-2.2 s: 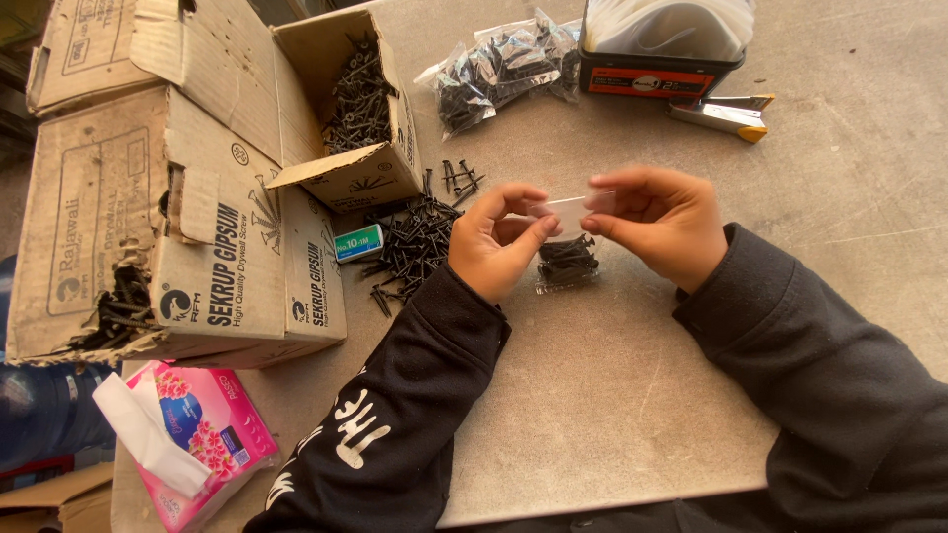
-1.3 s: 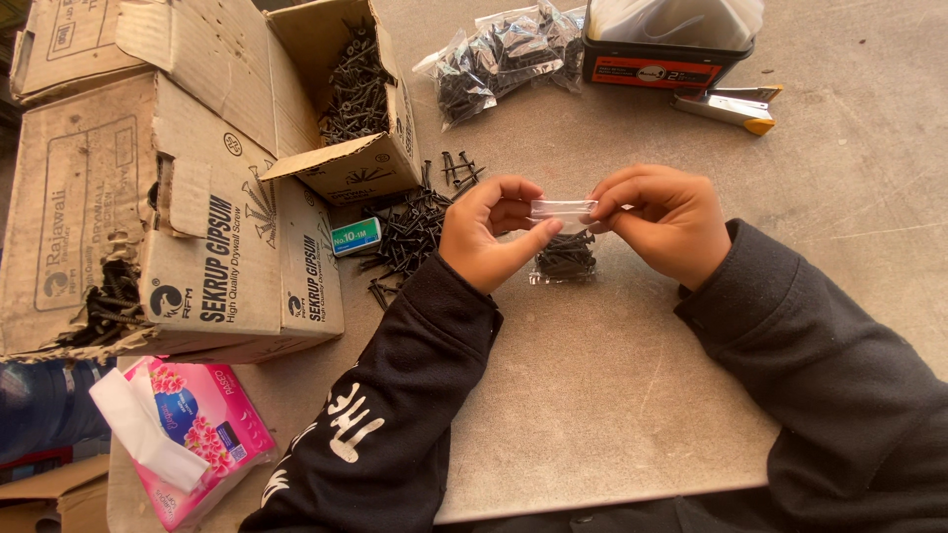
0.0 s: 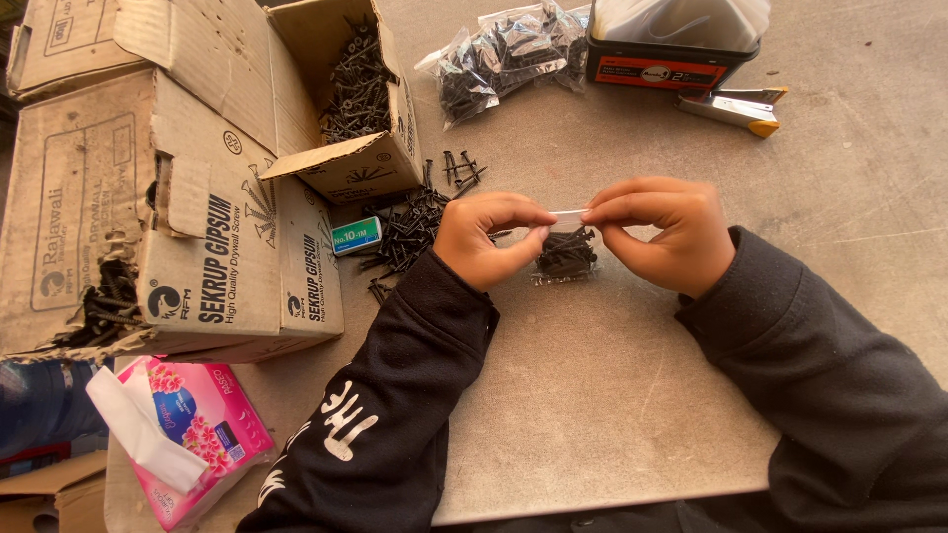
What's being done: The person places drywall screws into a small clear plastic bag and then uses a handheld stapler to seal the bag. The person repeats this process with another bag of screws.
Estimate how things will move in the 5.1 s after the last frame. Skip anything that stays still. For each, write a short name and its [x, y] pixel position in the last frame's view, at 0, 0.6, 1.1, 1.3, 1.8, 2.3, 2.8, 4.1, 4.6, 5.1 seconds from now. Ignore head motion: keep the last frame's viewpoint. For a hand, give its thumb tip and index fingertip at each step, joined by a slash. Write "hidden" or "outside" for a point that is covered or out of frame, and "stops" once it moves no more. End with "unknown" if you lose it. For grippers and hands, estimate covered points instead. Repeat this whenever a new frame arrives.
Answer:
small clear plastic bag of black screws: [564, 249] [559, 238] [564, 240] [564, 239] [569, 246] [572, 248] [570, 249] [576, 258] stops
metal stapler with yellow tips: [735, 110] [735, 110] [735, 110] [735, 110] [730, 102] [638, 140] [609, 159] [593, 166] [598, 167] [608, 173]
left hand: [545, 228]/[553, 217] [544, 204]/[544, 187] [550, 198]/[546, 176] [562, 204]/[555, 180] [562, 211]/[557, 190] [566, 207]/[557, 185] [570, 209]/[561, 195] [596, 222]/[557, 185] [601, 225]/[550, 209] [594, 238]/[543, 201]
right hand: [600, 215]/[591, 218] [591, 214]/[594, 193] [592, 206]/[598, 187] [592, 206]/[597, 188] [713, 130]/[741, 83] [636, 150]/[628, 132] [600, 165]/[604, 155] [574, 184]/[579, 164] [575, 186]/[578, 166] [579, 216]/[574, 180]

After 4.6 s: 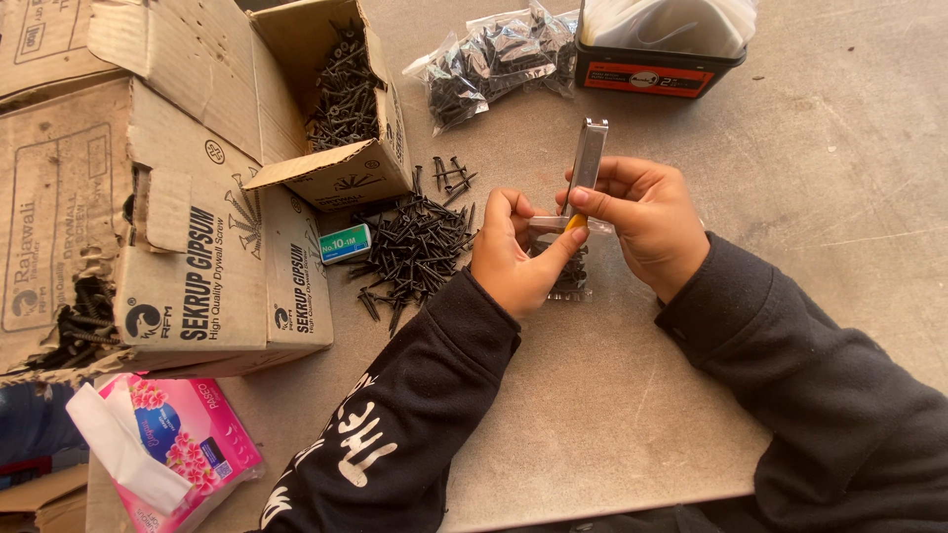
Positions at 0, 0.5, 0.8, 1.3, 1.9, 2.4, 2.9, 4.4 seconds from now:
metal stapler with yellow tips: [585, 175] [595, 182] [594, 182] [596, 179] [611, 166] [608, 168] [609, 182] [607, 171]
left hand: [588, 232]/[538, 216] [582, 245]/[531, 208] [589, 250]/[528, 200] [560, 229]/[555, 213] [553, 236]/[561, 221] [536, 230]/[556, 224] [547, 209]/[550, 203] [543, 225]/[549, 213]
right hand: [563, 194]/[565, 173] [567, 224]/[561, 187] [579, 215]/[565, 185] [617, 168]/[583, 180] [616, 172]/[593, 172] [629, 160]/[591, 167] [612, 169]/[603, 151] [586, 217]/[581, 221]

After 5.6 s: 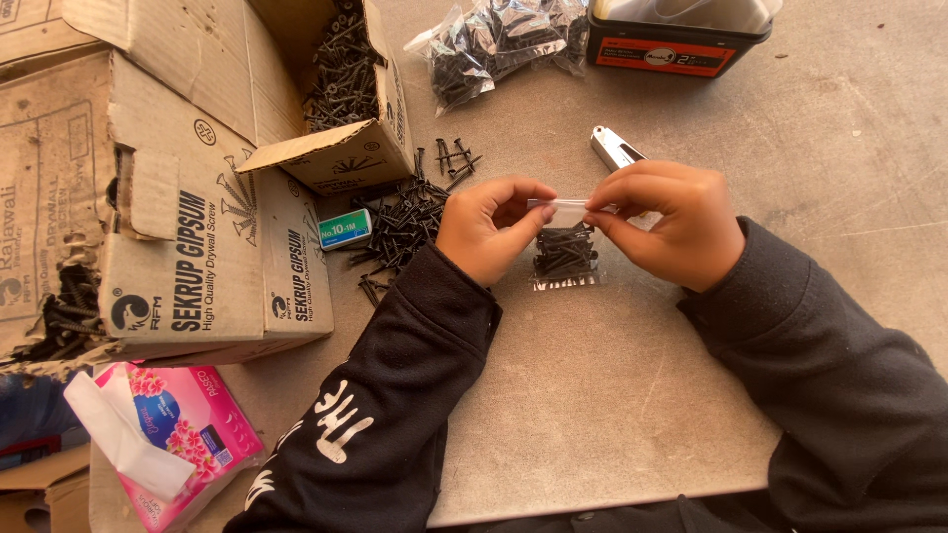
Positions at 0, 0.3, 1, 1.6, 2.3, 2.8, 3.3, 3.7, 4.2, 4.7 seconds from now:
metal stapler with yellow tips: [621, 155] [621, 155] [626, 158] [622, 138] [600, 162] [598, 163] [590, 165] [595, 170] [614, 148] [619, 157]
left hand: [550, 208]/[552, 194] [558, 205]/[551, 180] [554, 196]/[553, 187] [568, 203]/[566, 189] [569, 201]/[569, 189] [605, 232]/[570, 183] [592, 231]/[540, 199] [593, 233]/[541, 195] [586, 224]/[561, 166] [580, 210]/[581, 151]
right hand: [594, 205]/[589, 206] [596, 202]/[594, 181] [617, 186]/[637, 149] [611, 139]/[613, 133] [590, 167]/[595, 163] [571, 187]/[581, 167] [558, 222]/[564, 180] [568, 206]/[572, 186] [617, 148]/[591, 152] [651, 121]/[609, 132]

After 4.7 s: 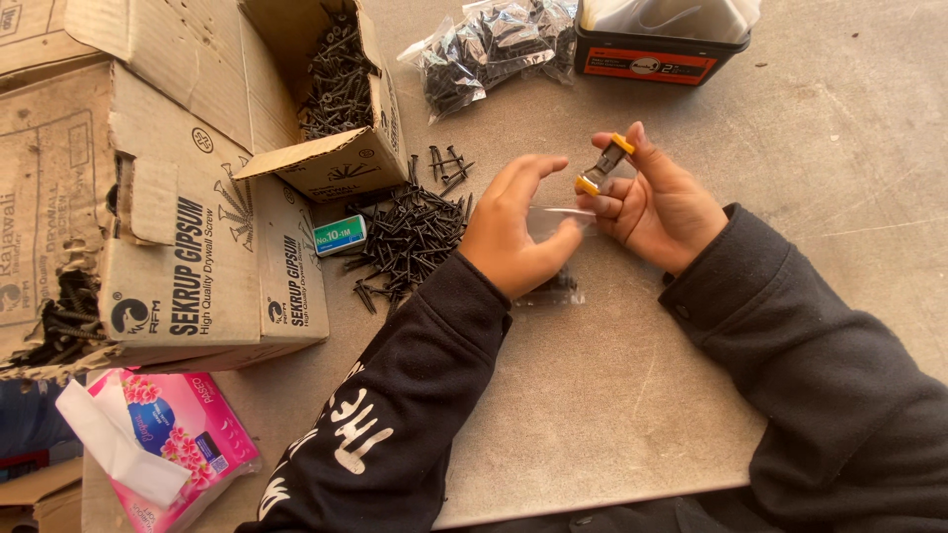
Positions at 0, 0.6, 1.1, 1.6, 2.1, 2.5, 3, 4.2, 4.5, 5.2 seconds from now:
small clear plastic bag of black screws: [560, 266] [565, 241] [566, 230] stops
metal stapler with yellow tips: [606, 164] [579, 143] [581, 178] [578, 198] [580, 201] [551, 213] [578, 254] [601, 285] [594, 281] [589, 282]
left hand: [570, 216]/[569, 159] [590, 173]/[579, 154] [575, 195]/[569, 175] [565, 198]/[556, 179] [492, 161]/[494, 115] [482, 160]/[487, 125] [549, 198]/[563, 165] [591, 214]/[601, 184] [584, 211]/[594, 182] [576, 210]/[592, 182]
right hand: [636, 130]/[597, 140] [590, 162]/[570, 140] [579, 198]/[584, 146] [610, 183]/[617, 167] [656, 258]/[633, 237] [607, 302]/[572, 200] [573, 236]/[573, 208] [597, 232]/[602, 238] [597, 234]/[599, 225] [610, 230]/[611, 233]

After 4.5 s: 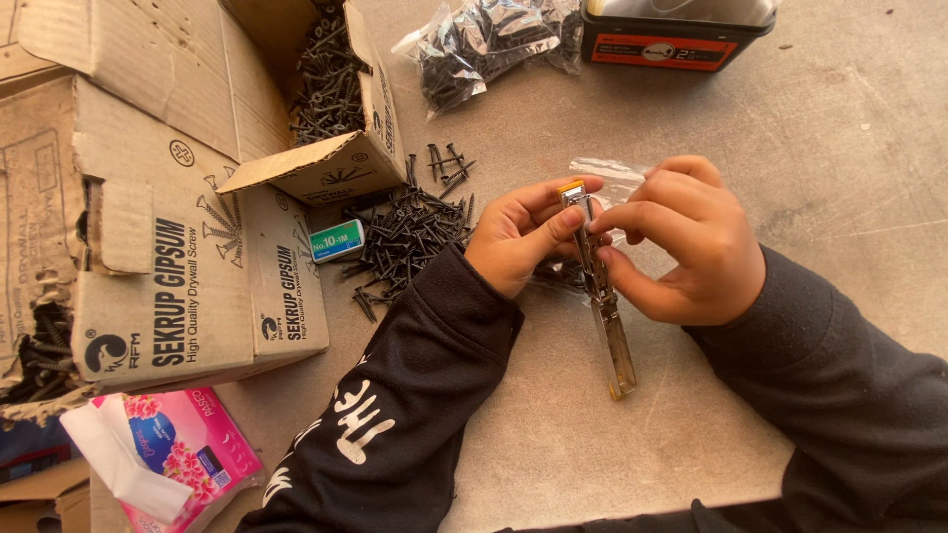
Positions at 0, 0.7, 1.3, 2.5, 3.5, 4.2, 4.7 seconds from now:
metal stapler with yellow tips: [598, 289] [593, 289] [587, 281] [587, 217] [600, 217] [686, 118] [673, 140]
left hand: [588, 214]/[598, 181] [579, 214]/[596, 182] [558, 211]/[580, 178] [625, 237]/[602, 164] [649, 262]/[606, 160] [594, 224]/[578, 185] [562, 248]/[551, 186]
right hand: [601, 241]/[603, 231] [616, 236]/[617, 239] [607, 253]/[572, 231] [592, 240]/[575, 210] [625, 258]/[568, 206] [674, 138]/[669, 88] [654, 173]/[672, 96]

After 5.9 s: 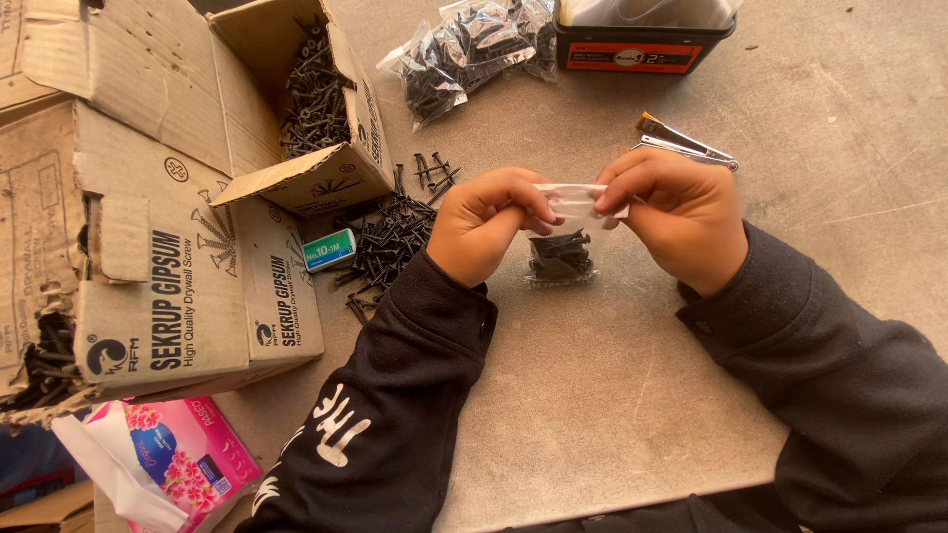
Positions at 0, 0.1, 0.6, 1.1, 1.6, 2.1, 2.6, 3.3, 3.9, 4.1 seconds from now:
metal stapler with yellow tips: [684, 145] [684, 145] [684, 145] [684, 145] [684, 145] [684, 145] [684, 145] [637, 177] [698, 113] [640, 134]
left hand: [530, 196]/[548, 210] [525, 201]/[549, 207] [549, 205]/[549, 191] [540, 215]/[547, 206] [554, 211]/[552, 182] [555, 218]/[555, 197] [559, 210]/[555, 190] [555, 211]/[556, 192] [560, 209]/[559, 192] [568, 212]/[567, 191]
right hand: [604, 198]/[607, 205] [600, 202]/[599, 210] [593, 194]/[596, 191] [598, 197]/[583, 212] [592, 192]/[588, 200] [589, 206]/[578, 218] [589, 205]/[588, 194] [635, 197]/[612, 156] [729, 102]/[696, 90] [664, 110]/[625, 107]

